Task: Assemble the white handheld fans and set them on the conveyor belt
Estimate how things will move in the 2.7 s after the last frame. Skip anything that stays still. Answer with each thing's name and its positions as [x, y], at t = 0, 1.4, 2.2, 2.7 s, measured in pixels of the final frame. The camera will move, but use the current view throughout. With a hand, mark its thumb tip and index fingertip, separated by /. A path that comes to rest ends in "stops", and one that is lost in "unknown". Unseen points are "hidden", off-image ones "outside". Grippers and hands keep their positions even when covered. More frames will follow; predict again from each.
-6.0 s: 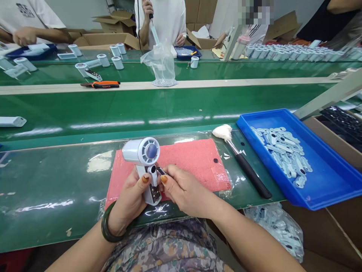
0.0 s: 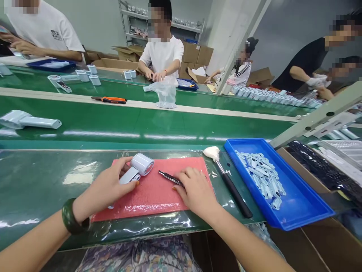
white handheld fan: [135, 171] [146, 175] stops
thin black pry tool: [171, 178] [182, 163] [159, 162] [161, 161]
left hand: [139, 177]/[136, 161] [143, 182]/[143, 176] [148, 184]/[148, 176] [147, 183]/[148, 175]
right hand: [176, 186]/[174, 180] [192, 147]/[194, 151] [169, 138]/[170, 138] [172, 139]/[172, 139]

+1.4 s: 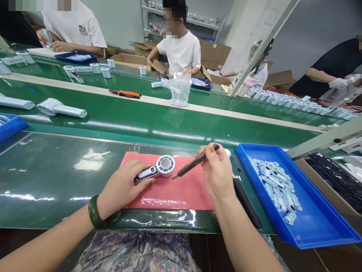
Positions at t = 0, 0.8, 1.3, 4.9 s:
thin black pry tool: [194, 162] [171, 158] [170, 158] hidden
right hand: [206, 147]/[207, 151] [183, 135]/[183, 135] [183, 137]/[183, 137] [340, 179]/[342, 176]

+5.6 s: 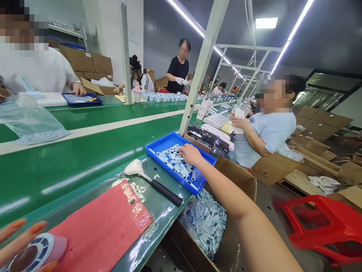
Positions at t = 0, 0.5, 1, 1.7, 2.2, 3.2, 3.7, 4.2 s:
small white handle cover: hidden [184, 155] outside outside outside outside outside outside
right hand: [181, 154]/[179, 152] [182, 155]/[183, 157] outside outside outside [167, 160]/[167, 163] unknown

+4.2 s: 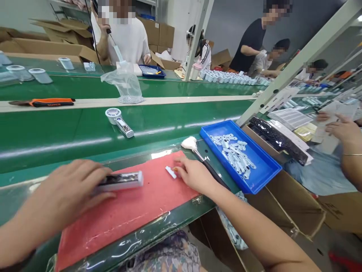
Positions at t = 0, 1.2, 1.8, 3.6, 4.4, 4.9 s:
white handheld fan: hidden [112, 202] [115, 199] [106, 122] stops
white handheld fan: outside outside outside hidden hidden [124, 198]
small white handle cover: [171, 172] [120, 195] [122, 194] [108, 123] stops
small white handle cover: hidden hidden hidden hidden [154, 183] [161, 183]
right hand: [178, 167]/[174, 161] [134, 194]/[129, 191] [134, 194]/[129, 194] [204, 131]/[205, 136] [152, 188]/[157, 182] [166, 186]/[164, 183]

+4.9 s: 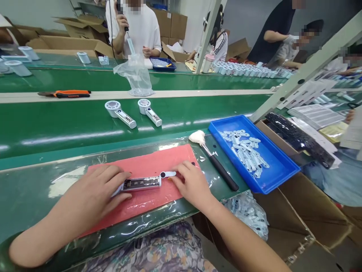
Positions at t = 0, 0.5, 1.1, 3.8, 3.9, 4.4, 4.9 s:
white handheld fan: [133, 184] [124, 189] [130, 204] [101, 112] stops
white handheld fan: hidden outside outside [85, 161] [122, 183] [126, 191] [111, 195]
small white handle cover: [168, 174] [135, 184] [136, 198] [103, 113] stops
small white handle cover: hidden hidden hidden [168, 161] [161, 168] [159, 168] [126, 188]
left hand: [133, 190]/[133, 180] [127, 188]/[132, 186] [129, 211]/[135, 197] [99, 167]/[119, 163] [117, 176]/[132, 172] [128, 191]/[130, 184] [123, 188]/[130, 189]
right hand: [173, 177]/[171, 174] [141, 186]/[139, 185] [140, 207]/[130, 192] [175, 165]/[166, 154] [167, 172]/[159, 160] [164, 173]/[162, 170] [140, 186]/[137, 185]

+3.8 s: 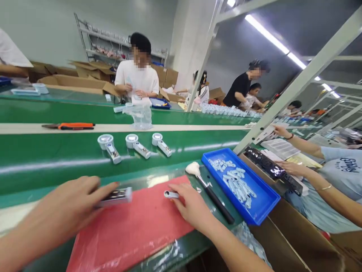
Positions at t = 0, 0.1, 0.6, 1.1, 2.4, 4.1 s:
white handheld fan: [107, 198] [134, 219] [135, 227] [128, 232] [134, 248] [96, 151]
white handheld fan: hidden hidden hidden hidden outside [15, 168]
small white handle cover: [171, 194] [164, 201] [162, 201] [137, 225] [138, 245] [97, 152]
left hand: [108, 204]/[126, 198] [122, 214]/[136, 209] [132, 231]/[132, 223] [129, 227]/[134, 228] [128, 249]/[136, 239] [42, 181]/[50, 174]
right hand: [176, 198]/[167, 187] [168, 207]/[160, 193] [165, 207]/[163, 204] [142, 225]/[139, 223] [147, 242]/[138, 224] [189, 185]/[182, 182]

